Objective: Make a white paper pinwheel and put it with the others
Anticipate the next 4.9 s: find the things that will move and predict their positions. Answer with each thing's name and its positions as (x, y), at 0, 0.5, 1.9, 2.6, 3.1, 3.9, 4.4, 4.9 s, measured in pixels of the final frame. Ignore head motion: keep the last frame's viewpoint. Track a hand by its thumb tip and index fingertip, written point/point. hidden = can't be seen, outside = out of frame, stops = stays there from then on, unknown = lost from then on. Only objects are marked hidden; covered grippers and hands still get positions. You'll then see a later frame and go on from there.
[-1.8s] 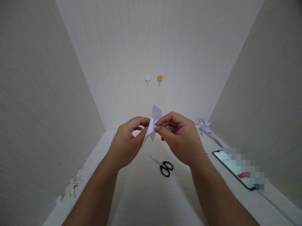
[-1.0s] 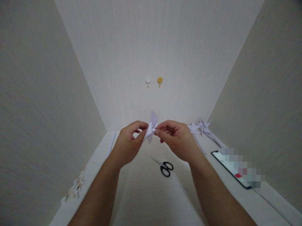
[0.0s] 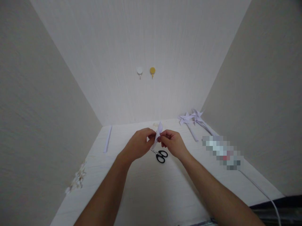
white paper pinwheel head: (158, 135) (151, 146) (151, 146) (154, 145) (153, 145) stops
left hand: (153, 138)/(157, 140) (146, 146)/(148, 149) (149, 151)/(152, 151) (127, 155)/(128, 154) (92, 171)/(92, 170) (150, 148)/(148, 150) (150, 148)/(148, 151) (149, 149)/(147, 153)
right hand: (158, 137)/(158, 140) (152, 156)/(150, 144) (154, 148)/(152, 151) (157, 145)/(156, 148) (155, 146)/(155, 150) (153, 148)/(153, 151) (152, 148)/(155, 153) (153, 147)/(155, 153)

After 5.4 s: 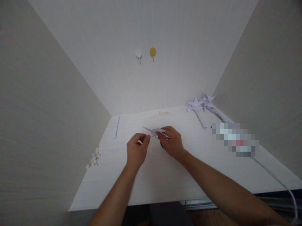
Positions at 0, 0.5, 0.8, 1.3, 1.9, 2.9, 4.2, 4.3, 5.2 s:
white paper pinwheel head: (154, 132) (153, 119) (140, 98) (142, 100) (140, 101) (150, 112) (143, 101) stops
left hand: (148, 135)/(147, 138) (153, 120)/(156, 123) (142, 98)/(145, 98) (145, 104)/(145, 101) (142, 106)/(142, 103) (151, 114)/(153, 110) (146, 108)/(146, 103) stops
right hand: (158, 132)/(156, 135) (159, 124)/(153, 118) (167, 91)/(164, 90) (145, 98)/(144, 106) (147, 102)/(146, 108) (154, 96)/(155, 109) (144, 107)/(145, 112) (144, 108)/(145, 113) (148, 113)/(150, 115)

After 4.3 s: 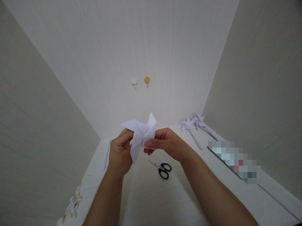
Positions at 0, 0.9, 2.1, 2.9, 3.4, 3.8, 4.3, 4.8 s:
white paper pinwheel head: (143, 134) (142, 136) (143, 135) (144, 136) (144, 136) (143, 136) (153, 145) (150, 140)
right hand: (144, 145)/(144, 146) (147, 149)/(149, 149) (149, 137)/(156, 140) (153, 132)/(156, 137) (150, 142)/(153, 141) (154, 132)/(156, 136) (155, 138)/(157, 140) (153, 135)/(158, 131)

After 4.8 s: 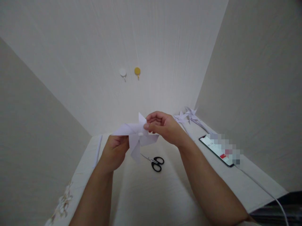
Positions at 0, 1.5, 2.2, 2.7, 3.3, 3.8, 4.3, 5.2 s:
white paper pinwheel head: (138, 134) (150, 154) (152, 153) (143, 133) (143, 125) (144, 124) (145, 124) (141, 131)
white paper stick: (98, 150) (98, 150) (99, 151) (114, 131) (128, 136) (130, 134) (132, 133) (134, 137)
left hand: (141, 136)/(143, 131) (132, 148)/(131, 150) (104, 143)/(99, 143) (116, 136)/(114, 133) (127, 139)/(130, 139) (130, 138)/(131, 138) (132, 139)/(131, 127) (134, 131)/(135, 127)
right hand: (141, 129)/(147, 124) (151, 155)/(150, 156) (152, 153)/(153, 153) (143, 130)/(143, 131) (142, 126)/(143, 125) (142, 126)/(144, 124) (143, 126)/(145, 125) (137, 133)/(141, 132)

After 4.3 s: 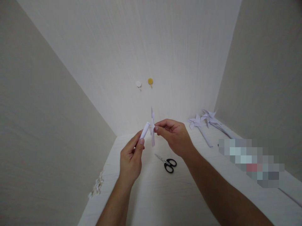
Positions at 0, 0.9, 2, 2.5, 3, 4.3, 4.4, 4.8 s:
white paper pinwheel head: (152, 127) (150, 133) (146, 131) (142, 137) (158, 149) (163, 139) (165, 137) (162, 140)
white paper stick: (143, 134) (143, 136) (153, 160) (156, 186) (181, 215) (171, 168) stops
left hand: (144, 139)/(143, 130) (144, 132)/(146, 130) (151, 140)/(151, 138) (148, 151)/(149, 149) (168, 170)/(167, 163) (162, 165)/(158, 159) (162, 164)/(159, 163) (144, 150)/(142, 148)
right hand: (150, 129)/(153, 128) (145, 134)/(150, 133) (148, 131)/(151, 131) (162, 182)/(162, 179) (182, 213)/(182, 211) (173, 181)/(173, 178) stops

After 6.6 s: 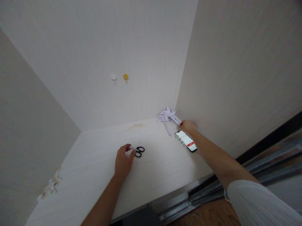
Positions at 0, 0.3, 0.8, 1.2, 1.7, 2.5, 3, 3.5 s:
right hand: (178, 126)/(180, 124) (180, 127)/(182, 124) (187, 149)/(192, 143) stops

